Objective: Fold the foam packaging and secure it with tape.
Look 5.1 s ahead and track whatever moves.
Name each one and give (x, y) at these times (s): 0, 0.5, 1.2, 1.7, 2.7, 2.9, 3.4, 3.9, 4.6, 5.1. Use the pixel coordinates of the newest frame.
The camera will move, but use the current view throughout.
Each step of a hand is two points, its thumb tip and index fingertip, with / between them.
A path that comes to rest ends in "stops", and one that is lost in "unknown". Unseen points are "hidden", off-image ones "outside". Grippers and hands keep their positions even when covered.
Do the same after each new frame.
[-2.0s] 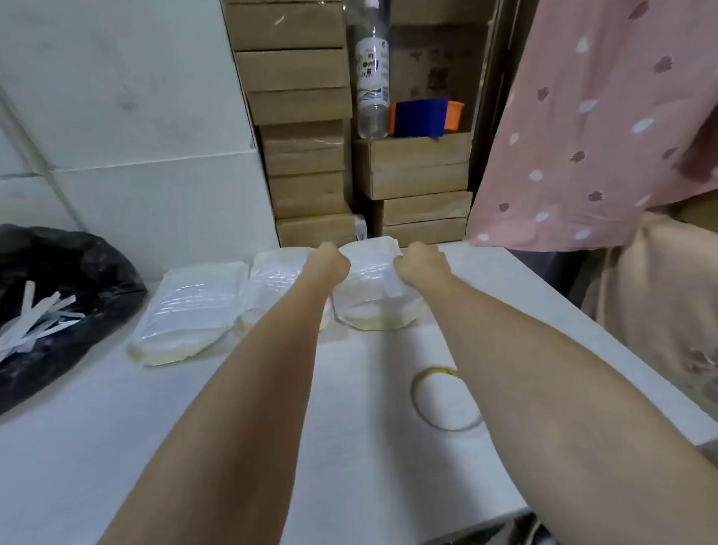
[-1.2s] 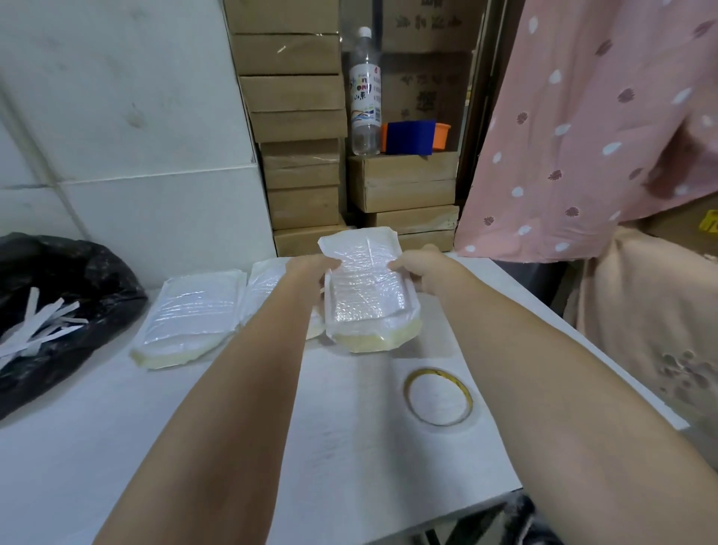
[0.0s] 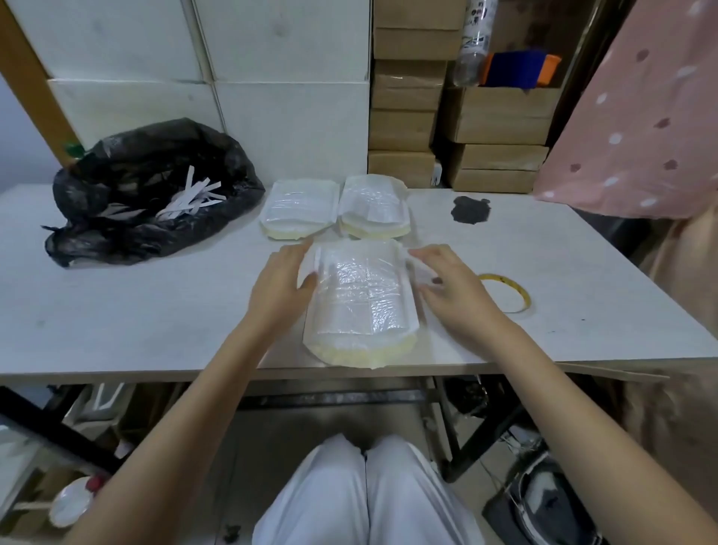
white foam mailer: (361, 301) (363, 290) (364, 260) (367, 264) (367, 262) (368, 259) (371, 268) (369, 271) (371, 278) (361, 276)
left hand: (311, 273)/(307, 238) (318, 329)/(351, 298) (327, 250)/(323, 269) (332, 255)/(316, 263) (377, 292)/(355, 253) (372, 299)/(351, 255) (363, 260)/(352, 213) (362, 274)/(357, 227) (330, 285)/(348, 267) (344, 301)/(353, 281)
right hand: (422, 280)/(409, 252) (402, 307)/(389, 296) (393, 256)/(403, 278) (390, 257)/(410, 252) (373, 291)/(359, 242) (378, 302)/(362, 264) (380, 290)/(360, 262) (379, 265)/(379, 218) (418, 281)/(403, 279) (368, 266)/(358, 236)

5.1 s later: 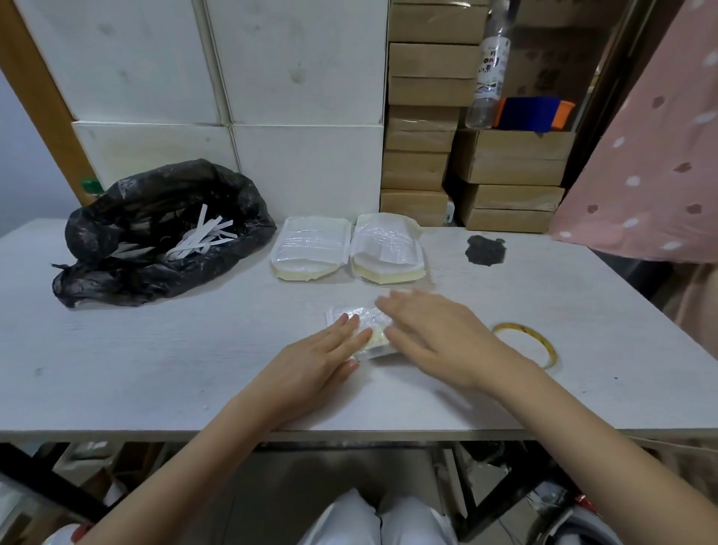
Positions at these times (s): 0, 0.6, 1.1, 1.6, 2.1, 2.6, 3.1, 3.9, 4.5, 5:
white foam mailer: (376, 328) (387, 329) (385, 326) (394, 328) (397, 329) (398, 329) (370, 329) stops
tape roll with yellow core: (524, 346) (524, 346) (524, 346) (524, 346) (528, 350) (473, 288) (406, 308) (393, 305) (402, 297) (413, 309)
left hand: (358, 356)/(367, 331) (374, 337)/(368, 346) (375, 333)/(379, 303) (381, 336)/(384, 298) (399, 335)/(400, 327) (401, 331)/(398, 304) (365, 307)/(375, 318) (357, 310)/(360, 319) (355, 307)/(357, 316) (344, 313)/(348, 320)
right hand: (385, 322)/(374, 286) (381, 335)/(376, 311) (414, 282)/(405, 274) (423, 329)/(413, 306) (507, 372)/(528, 323) (464, 301)/(451, 278) (388, 314)/(415, 283) (366, 321)/(410, 275) (364, 304)/(407, 278) (368, 313)/(430, 280)

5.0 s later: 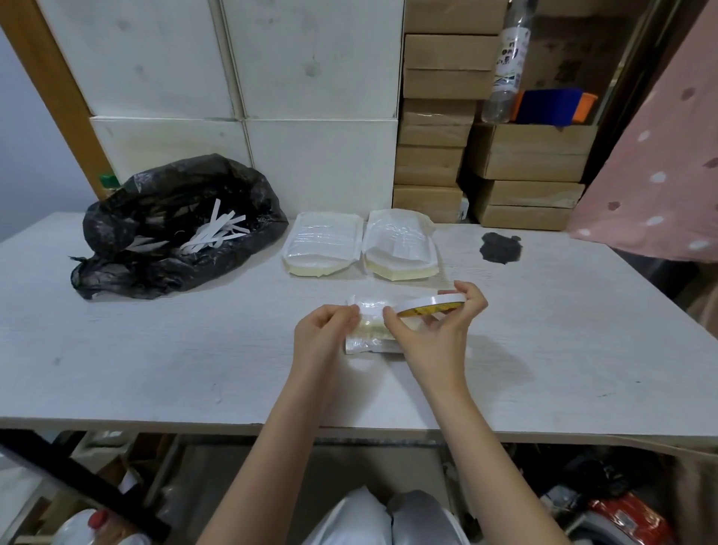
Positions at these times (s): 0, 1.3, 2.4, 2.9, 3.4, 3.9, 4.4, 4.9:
white foam mailer: (379, 326) (379, 326) (386, 326) (394, 327) (400, 325) stops
tape roll with yellow core: (431, 306) (407, 312) (416, 303) (454, 317) (468, 315) (488, 324) (490, 325) (497, 327)
left hand: (356, 309)/(360, 317) (352, 320)/(343, 314) (388, 353)/(387, 347) (383, 347)/(382, 346) (401, 360)/(404, 340) (397, 360)/(404, 340) (416, 336)/(408, 327) (401, 352)/(400, 330)
right hand: (381, 310)/(445, 277) (375, 326)/(434, 288) (380, 318)/(434, 271) (414, 325)/(474, 285) (426, 314)/(478, 285) (444, 331)/(492, 305) (450, 318)/(492, 310) (455, 324)/(495, 318)

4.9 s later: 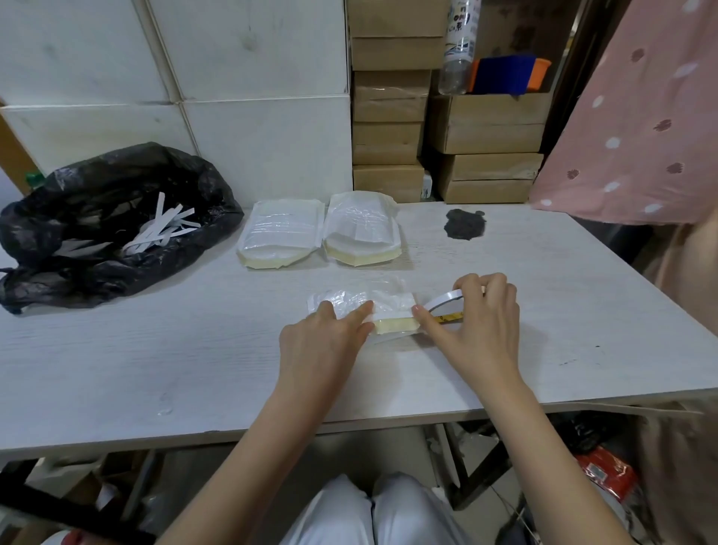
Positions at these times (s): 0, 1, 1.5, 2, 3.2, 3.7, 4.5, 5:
tape roll with yellow core: (453, 307) (450, 315) (460, 314) stops
white tape backing strip: hidden hidden hidden hidden hidden hidden (272, 298) (208, 312)
left hand: (364, 339)/(362, 317) (392, 329)/(411, 322) (389, 325)/(407, 313) (391, 312)/(399, 304) (410, 310)/(408, 315) (390, 309)/(396, 313) (238, 270)/(225, 266) (183, 296)/(183, 288)
right hand: (417, 305)/(457, 296) (425, 324)/(420, 325) (446, 318)/(445, 318) (424, 305)/(420, 317) (415, 316)/(408, 324) (409, 321)/(403, 326) (409, 327)/(377, 311) (411, 333)/(373, 314)

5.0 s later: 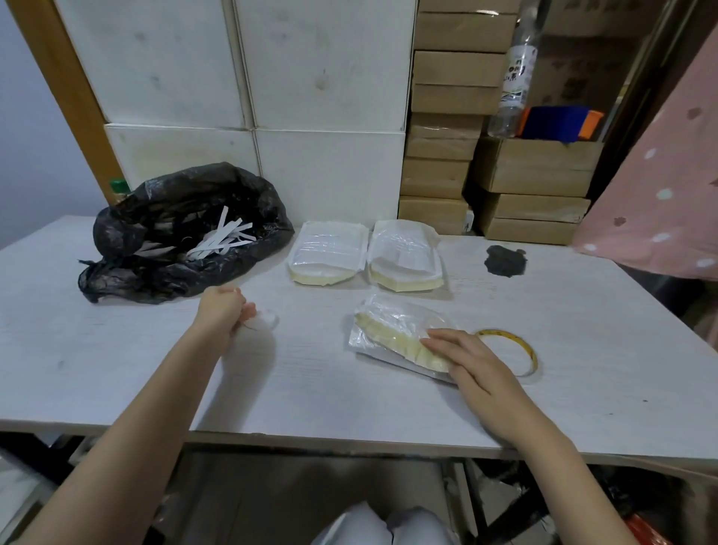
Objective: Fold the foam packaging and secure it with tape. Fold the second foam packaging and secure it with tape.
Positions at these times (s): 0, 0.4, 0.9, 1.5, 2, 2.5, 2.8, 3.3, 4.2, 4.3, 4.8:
white foam mailer: (404, 338) (406, 336) (413, 335) (407, 337) (408, 338) (408, 337) (411, 337) (406, 337) (499, 242) (496, 241) (488, 248)
left hand: (237, 302)/(240, 295) (267, 300)/(249, 270) (382, 306)/(360, 324) (367, 313)/(350, 308) (407, 321)/(409, 297) (396, 321)/(385, 297) (396, 317)/(383, 292) (391, 322)/(383, 330) (473, 236)/(451, 235) (472, 237)/(456, 235) (447, 219)/(447, 221)
right hand: (453, 363)/(416, 340) (430, 374)/(425, 346) (438, 312)/(457, 334) (436, 309)/(455, 307) (408, 324)/(408, 297) (411, 327)/(421, 301) (420, 322)/(427, 299) (441, 327)/(461, 339) (519, 245)/(532, 243) (520, 244)/(529, 242) (517, 214)/(518, 222)

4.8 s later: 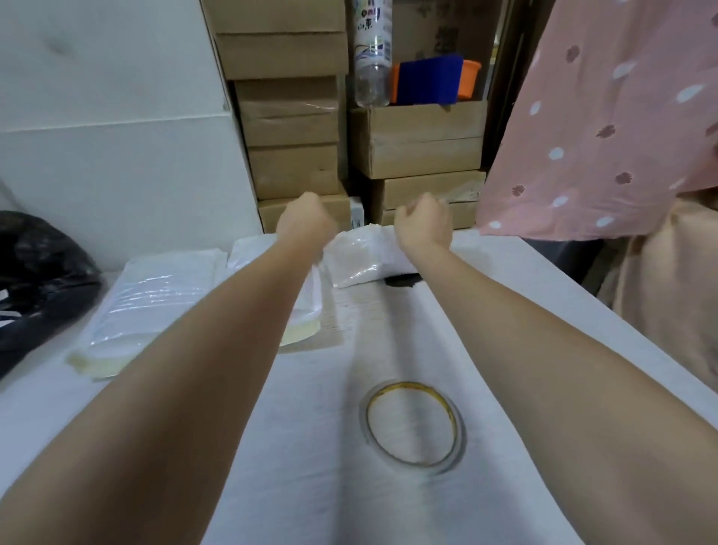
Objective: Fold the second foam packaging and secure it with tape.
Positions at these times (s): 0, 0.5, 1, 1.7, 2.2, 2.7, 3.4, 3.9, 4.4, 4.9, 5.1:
white foam mailer: (275, 290) (268, 289) (255, 301) (235, 543) (239, 536) (214, 462) (231, 442) (228, 439) (216, 479) (202, 493) (206, 486)
left hand: (319, 226)/(319, 228) (250, 266)/(223, 280) (228, 259)/(206, 273) (184, 480)/(169, 491) outside/(197, 525) (157, 470)/(159, 506) (173, 407)/(148, 482) (181, 410)/(157, 481) (216, 544)/(211, 412) outside/(208, 417) outside/(208, 417)
right hand: (405, 205)/(408, 214) (298, 255)/(306, 268) (274, 263)/(299, 263) (310, 462)/(313, 445) (339, 516)/(278, 496) (285, 453)/(305, 492) (289, 411)/(327, 407) (213, 485)/(226, 415) (216, 492)/(204, 405) outside/(222, 423) (218, 525)/(224, 427)

